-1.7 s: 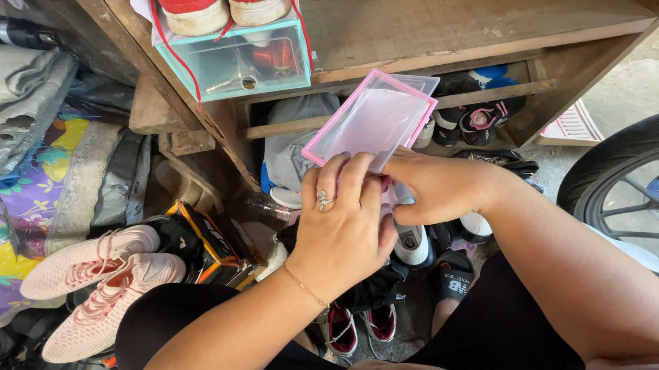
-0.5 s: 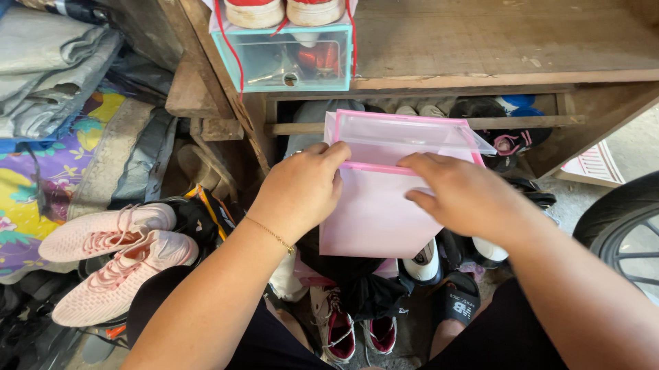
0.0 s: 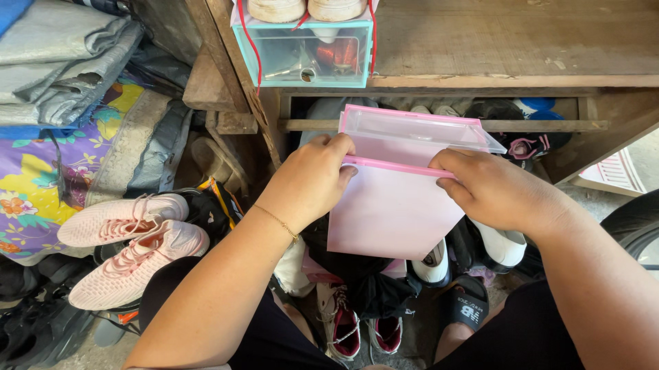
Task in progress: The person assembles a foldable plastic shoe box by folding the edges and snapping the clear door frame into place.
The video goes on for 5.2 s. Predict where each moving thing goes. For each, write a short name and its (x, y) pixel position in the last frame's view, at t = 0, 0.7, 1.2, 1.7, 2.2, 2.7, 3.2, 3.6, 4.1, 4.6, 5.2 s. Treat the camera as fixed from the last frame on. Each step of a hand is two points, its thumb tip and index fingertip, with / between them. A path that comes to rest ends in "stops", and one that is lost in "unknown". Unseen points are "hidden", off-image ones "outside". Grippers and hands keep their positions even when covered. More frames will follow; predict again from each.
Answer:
pale pink foldable shoe box body: (391, 200) (399, 207) (410, 207) (410, 206) (400, 203) (410, 218) (410, 223) (411, 217) (403, 215) (408, 218) (415, 221)
pink frame with clear door: (414, 137) (413, 141) (424, 144) (411, 142) (396, 143) (382, 146) (376, 149) (369, 151) (364, 148) (371, 146) (376, 150)
left hand: (354, 171)/(347, 155) (356, 176)/(360, 162) (373, 177)/(372, 149) (385, 178)/(389, 168) (354, 183)/(368, 167) (414, 198)/(402, 175) (428, 198)/(417, 180) (432, 197)/(427, 179) (415, 183)/(426, 161) (417, 184)/(436, 157) (423, 192)/(441, 165)
right hand: (441, 186)/(434, 169) (438, 193)/(427, 174) (444, 190)/(429, 169) (454, 197)/(442, 174) (478, 197)/(447, 170) (460, 192)/(446, 177) (454, 198)/(441, 177) (439, 192)/(445, 165) (430, 196)/(431, 160) (436, 191)/(436, 159) (438, 198)/(434, 164)

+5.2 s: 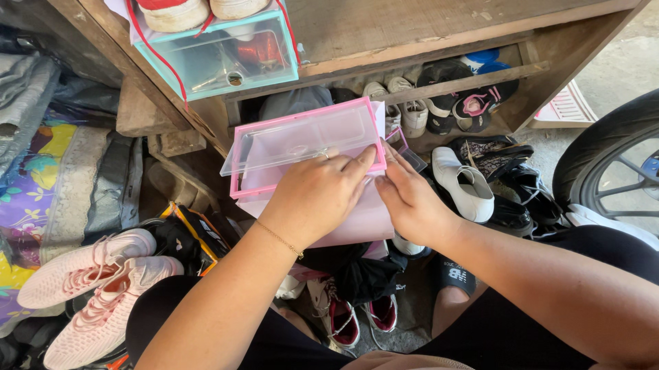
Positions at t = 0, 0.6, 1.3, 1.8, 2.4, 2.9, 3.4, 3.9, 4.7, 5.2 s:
pale pink foldable shoe box body: (360, 211) (374, 211) (330, 180) (323, 183) (315, 185) (347, 209) stops
pink frame with clear door: (307, 146) (318, 160) (325, 161) (324, 160) (324, 161) (320, 145) (312, 131) (318, 133) (317, 129) (320, 120)
left hand: (361, 180)/(372, 149) (366, 191)/(385, 165) (388, 191)/(392, 184) (387, 193)/(390, 189) (394, 192)/(388, 152) (393, 142)/(391, 155) (394, 142)/(393, 147) (397, 142)/(396, 141) (395, 146)/(395, 149) (393, 147)/(395, 146)
right hand: (381, 183)/(371, 148) (409, 150)/(405, 100) (414, 130)/(376, 115) (411, 129)/(382, 111) (405, 135)/(383, 113) (408, 133)/(389, 110) (408, 136)/(392, 113) (398, 154)/(392, 122) (398, 152)/(391, 118) (390, 150)/(391, 120)

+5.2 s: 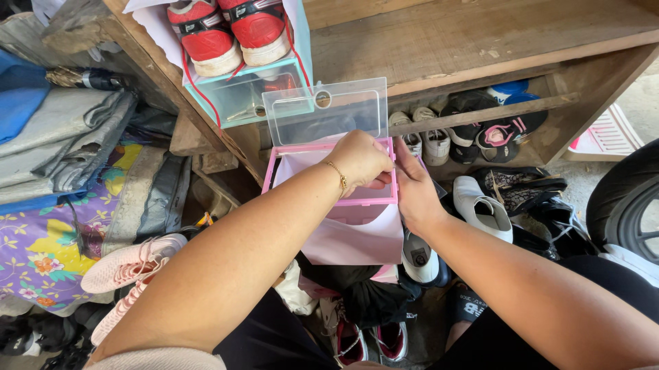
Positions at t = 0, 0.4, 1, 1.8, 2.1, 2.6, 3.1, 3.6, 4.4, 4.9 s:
pink frame with clear door: (328, 140) (331, 142) (335, 138) (333, 138) (335, 138) (330, 138) (322, 136) (326, 131) (332, 124) (331, 125)
left hand: (390, 164)/(393, 163) (394, 164)/(393, 161) (399, 160)/(403, 161) (384, 166)/(400, 158) (391, 168)/(396, 172) (400, 174)/(400, 175) (387, 163)/(388, 168) (396, 158)/(390, 167) (392, 158)/(389, 161) (389, 166)/(386, 163)
right hand: (390, 167)/(394, 141) (391, 169)/(390, 143) (392, 170)/(382, 144) (414, 146)/(389, 137) (402, 147)/(391, 126) (414, 147)/(403, 139) (396, 205)/(395, 159) (392, 196)/(388, 156) (393, 195)/(387, 158) (404, 184)/(400, 149)

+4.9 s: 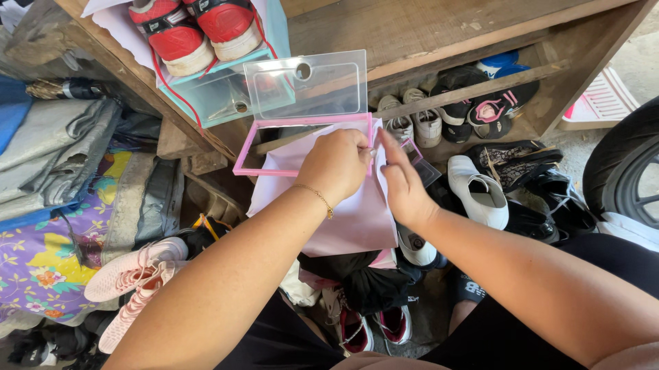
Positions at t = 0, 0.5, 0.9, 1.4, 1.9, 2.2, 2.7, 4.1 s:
pale pink foldable shoe box body: (345, 208) (348, 215) (346, 213) (352, 209) (353, 208) (356, 208) stops
pink frame with clear door: (308, 116) (316, 121) (315, 123) (311, 128) (311, 125) (320, 123) (324, 125) (328, 115)
left hand: (370, 153)/(367, 150) (383, 166)/(378, 163) (376, 157)/(373, 164) (372, 159)/(369, 168) (372, 147)/(369, 143) (375, 142)/(380, 142) (386, 153)/(389, 151) (376, 159)/(386, 148)
right hand: (389, 170)/(382, 135) (389, 143)/(382, 129) (386, 133)/(382, 129) (381, 136)/(376, 132) (386, 141)/(378, 134) (398, 150)/(386, 139) (400, 149)/(387, 133) (392, 137)/(395, 134)

